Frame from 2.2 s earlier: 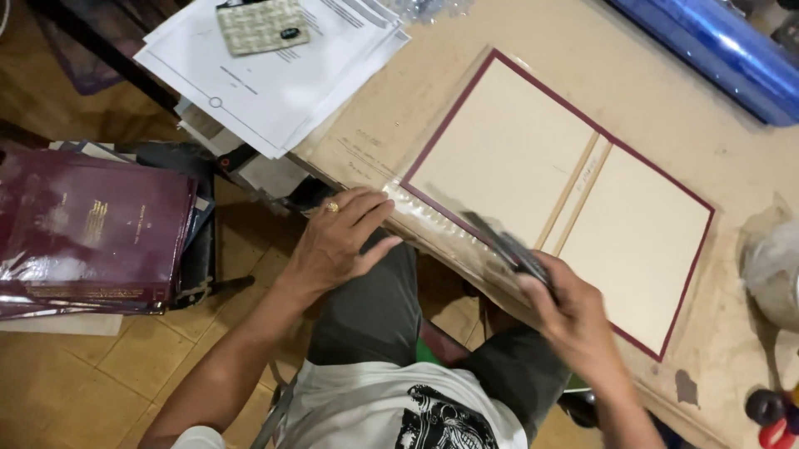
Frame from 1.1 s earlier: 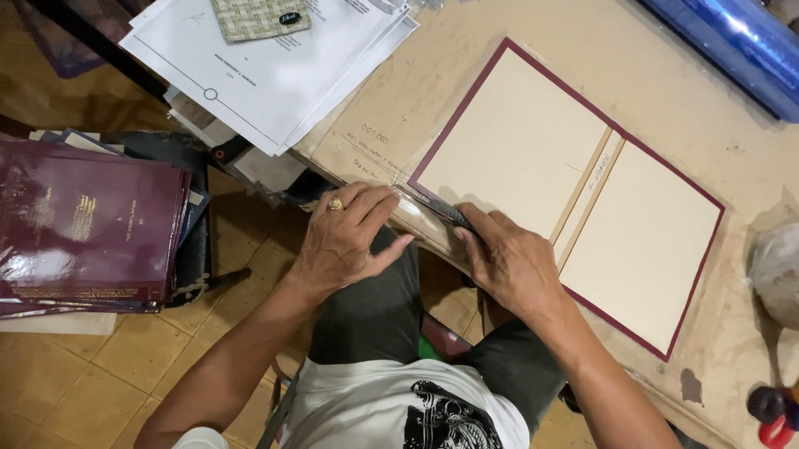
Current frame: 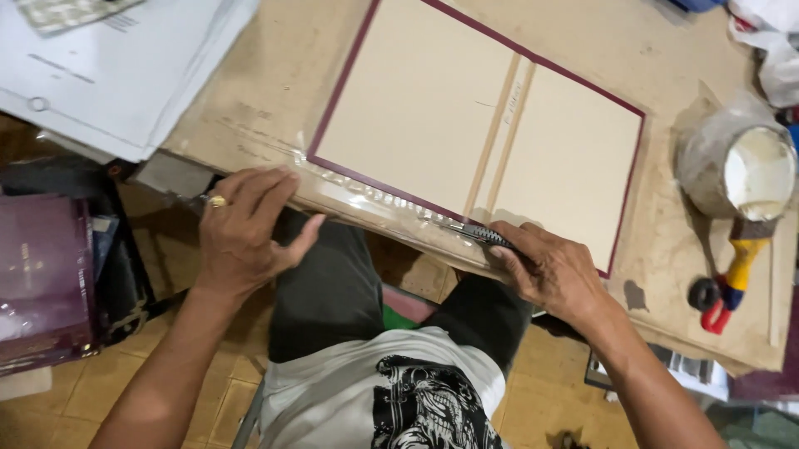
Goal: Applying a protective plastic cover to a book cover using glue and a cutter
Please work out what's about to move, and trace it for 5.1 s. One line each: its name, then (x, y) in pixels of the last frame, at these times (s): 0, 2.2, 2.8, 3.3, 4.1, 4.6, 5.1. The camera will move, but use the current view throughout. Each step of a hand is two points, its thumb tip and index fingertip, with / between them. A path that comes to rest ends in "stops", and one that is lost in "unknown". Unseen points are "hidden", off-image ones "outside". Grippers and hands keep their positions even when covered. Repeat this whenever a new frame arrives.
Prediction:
black and silver utility cutter: (487, 236) (675, 317) outside (746, 272) (754, 299) stops
clear plastic strip: (368, 212) (368, 212) (368, 212) (368, 212) (420, 221) (433, 242) (497, 337)
left hand: (321, 213)/(297, 181) (269, 214)/(283, 185) (426, 250)/(439, 215) (416, 239)/(423, 205) (408, 241)/(412, 223) (423, 252)/(426, 218) (449, 392)/(430, 381)
right hand: (496, 250)/(489, 228) (686, 337)/(680, 306) (797, 357)/(790, 346) (754, 292)/(766, 290) (535, 297)/(565, 270) (524, 320)/(522, 321) (607, 403)/(598, 393)

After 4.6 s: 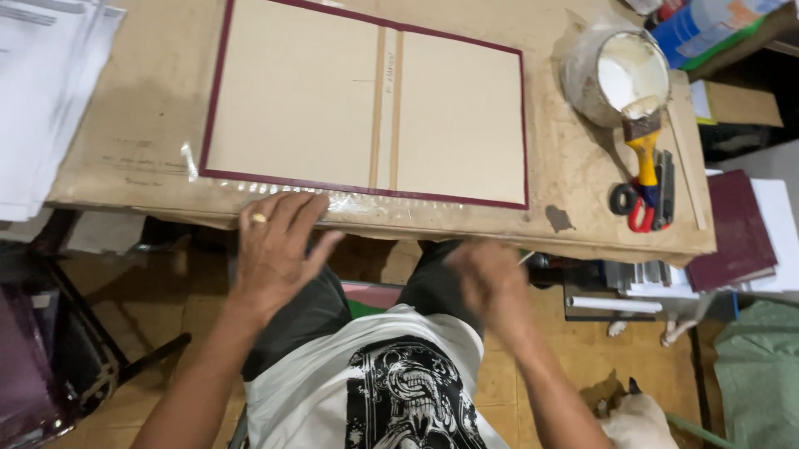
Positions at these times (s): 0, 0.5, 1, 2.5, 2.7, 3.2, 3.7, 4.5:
clear plastic strip: (381, 231) (388, 345) (313, 368) (361, 272) (381, 289) (427, 307) (423, 346) (403, 308)
left hand: (339, 235)/(327, 202) (364, 349)/(352, 345) (317, 258)/(333, 287) (377, 277)/(391, 268) (379, 294)/(394, 296) (393, 322)/(402, 322) (389, 364)/(368, 380) (408, 311)/(411, 287)
right hand: (451, 271)/(449, 272) (515, 317)/(509, 311) (399, 341)/(395, 347) (383, 308)/(378, 296) (383, 309)/(393, 275) (409, 314)/(388, 303) (408, 369)/(384, 337) (413, 303)/(415, 291)

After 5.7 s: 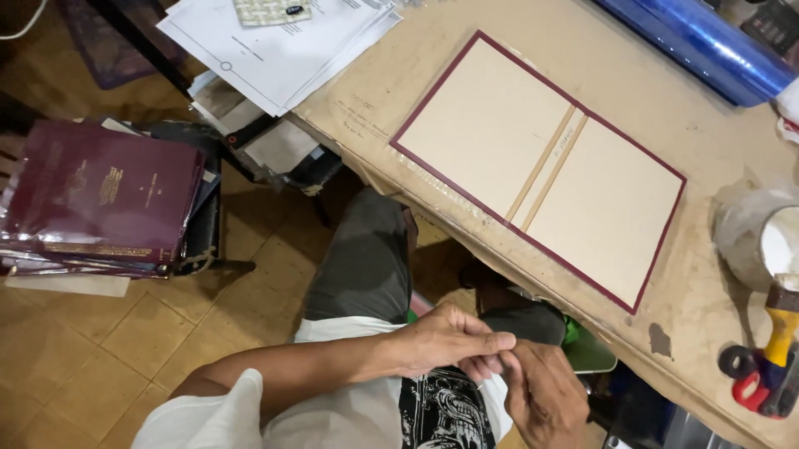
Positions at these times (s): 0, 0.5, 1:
left hand: (508, 343)/(516, 358) (501, 356)/(496, 365) (497, 345)/(495, 354)
right hand: (505, 359)/(505, 347) (493, 366)/(499, 333) (497, 345)/(502, 325)

